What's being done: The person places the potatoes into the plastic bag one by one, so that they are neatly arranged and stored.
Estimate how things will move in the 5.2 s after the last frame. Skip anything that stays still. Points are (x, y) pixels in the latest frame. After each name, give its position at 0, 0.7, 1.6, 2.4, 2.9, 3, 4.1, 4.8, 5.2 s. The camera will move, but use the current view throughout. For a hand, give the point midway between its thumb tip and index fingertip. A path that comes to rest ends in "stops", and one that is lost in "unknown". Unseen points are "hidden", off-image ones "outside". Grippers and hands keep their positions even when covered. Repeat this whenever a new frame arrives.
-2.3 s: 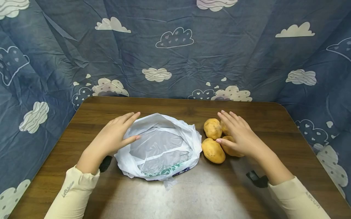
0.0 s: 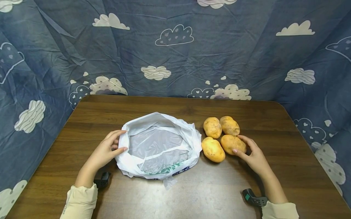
tan oval potato: (233, 145) (236, 142) (228, 136) (200, 132) (183, 131) (180, 131) (151, 132) (143, 134) (142, 134)
right hand: (240, 142) (243, 140) (236, 135) (207, 131) (189, 130) (186, 130) (157, 130) (149, 132) (149, 132)

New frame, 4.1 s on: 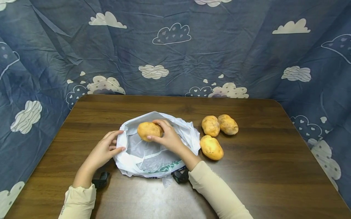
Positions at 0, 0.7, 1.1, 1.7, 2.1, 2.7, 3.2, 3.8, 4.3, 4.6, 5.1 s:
tan oval potato: (150, 131) (142, 133) stops
right hand: (155, 129) (148, 131) (147, 131) (152, 126) (159, 127) (171, 129) (180, 130) (190, 133) (203, 135) (209, 137) (216, 142)

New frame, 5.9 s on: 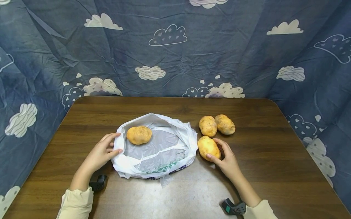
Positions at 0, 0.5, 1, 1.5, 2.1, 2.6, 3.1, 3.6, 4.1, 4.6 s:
bright yellow potato: (209, 148) (209, 148) (210, 147) (211, 145) (209, 143) (202, 139) (189, 135) (180, 133) (170, 132) (165, 132)
right hand: (215, 147) (215, 147) (217, 145) (218, 145) (217, 143) (210, 139) (197, 135) (186, 133) (176, 132) (169, 131)

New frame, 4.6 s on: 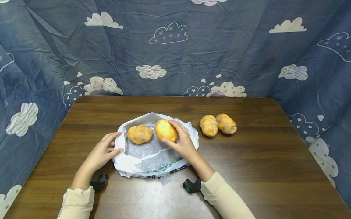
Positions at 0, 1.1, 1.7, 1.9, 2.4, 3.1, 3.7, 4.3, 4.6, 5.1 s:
right hand: (170, 130) (167, 127) (168, 127) (167, 127) (170, 124) (186, 121) (205, 116) (225, 116) (230, 117) (231, 120)

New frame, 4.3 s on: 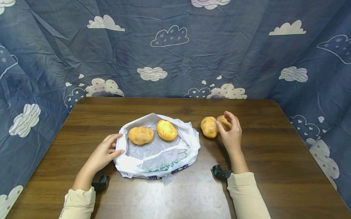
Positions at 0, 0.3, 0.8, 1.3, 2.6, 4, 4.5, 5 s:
yellow potato with brown patches: (225, 123) (225, 123) (225, 123) (226, 125) (227, 121) (207, 120) (192, 124) (179, 132)
right hand: (226, 117) (230, 118) (232, 121) (231, 123) (231, 120) (211, 119) (198, 125) (184, 133)

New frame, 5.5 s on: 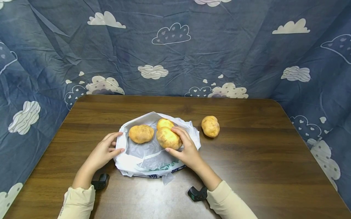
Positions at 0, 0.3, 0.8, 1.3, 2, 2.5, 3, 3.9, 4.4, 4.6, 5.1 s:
yellow potato with brown patches: (169, 139) (163, 142) (155, 145) (149, 148) (143, 152) (143, 153) (145, 155) stops
right hand: (174, 139) (168, 143) (160, 145) (154, 147) (149, 149) (148, 150) (150, 146) (172, 127) (190, 120) (197, 118) (209, 119)

